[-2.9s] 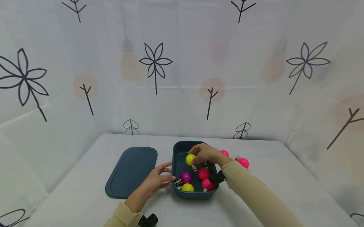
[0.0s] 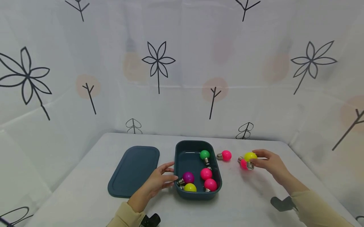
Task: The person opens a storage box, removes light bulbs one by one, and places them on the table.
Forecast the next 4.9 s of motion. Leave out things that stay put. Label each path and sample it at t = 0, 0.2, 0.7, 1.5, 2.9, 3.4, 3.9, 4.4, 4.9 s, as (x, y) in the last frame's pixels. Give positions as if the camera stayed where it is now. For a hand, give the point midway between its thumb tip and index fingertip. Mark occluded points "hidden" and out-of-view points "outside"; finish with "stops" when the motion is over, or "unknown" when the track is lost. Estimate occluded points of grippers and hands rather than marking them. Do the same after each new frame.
yellow light bulb: (250, 160) (255, 160) (259, 163) (257, 167) stops
right hand: (256, 156) (261, 157) (267, 161) (266, 164) (260, 156) (248, 152) (234, 149) (224, 146) (217, 146)

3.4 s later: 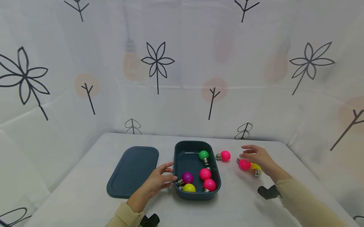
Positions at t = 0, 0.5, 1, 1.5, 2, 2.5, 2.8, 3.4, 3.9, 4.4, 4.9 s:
purple light bulb: (187, 178) (187, 178) (187, 178) (187, 178) (187, 178) (187, 178) (187, 178) (187, 178) (185, 177) (189, 172) (199, 165)
right hand: (247, 152) (233, 149) (223, 147) (216, 147) (207, 147) (195, 153) (190, 158) (188, 174) (189, 177) (193, 172) (203, 164)

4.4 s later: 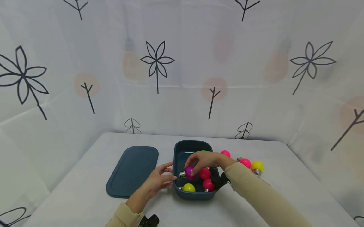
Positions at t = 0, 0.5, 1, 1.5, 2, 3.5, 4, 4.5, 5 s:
purple light bulb: (189, 172) (199, 165) (210, 162) (218, 163) (226, 166) (224, 168) (224, 168) (220, 169) (220, 169)
right hand: (193, 172) (203, 164) (215, 160) (224, 161) (231, 165) (229, 166) (231, 165) (231, 161) (226, 154)

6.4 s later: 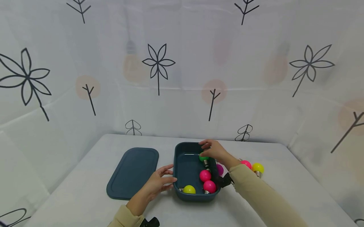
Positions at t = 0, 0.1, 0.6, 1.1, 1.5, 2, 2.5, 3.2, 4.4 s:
green light bulb: (204, 158) (204, 158) (195, 159) (191, 162) (190, 164) (189, 160) (192, 157) (203, 156) (223, 158)
right hand: (205, 150) (204, 150) (198, 152) (197, 162) (195, 164) (194, 159) (196, 157) (208, 155) (229, 158)

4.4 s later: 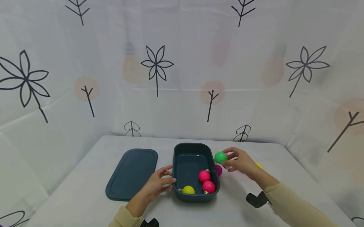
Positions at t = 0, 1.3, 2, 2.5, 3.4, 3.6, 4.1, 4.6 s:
green light bulb: (221, 158) (227, 166) (226, 166) (228, 166) (233, 167) stops
right hand: (227, 158) (234, 167) (234, 167) (237, 166) (236, 160) (234, 158) (226, 154) (218, 156)

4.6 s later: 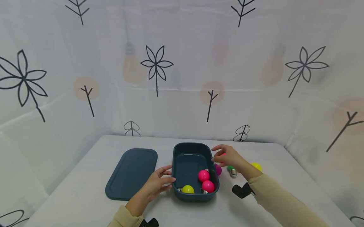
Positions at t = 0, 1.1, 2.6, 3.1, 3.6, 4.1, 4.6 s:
pink light bulb: (204, 176) (204, 176) (186, 175) (187, 169) (193, 167) (207, 166) (221, 168)
right hand: (218, 155) (200, 162) (190, 174) (191, 168) (198, 166) (211, 164) (226, 167)

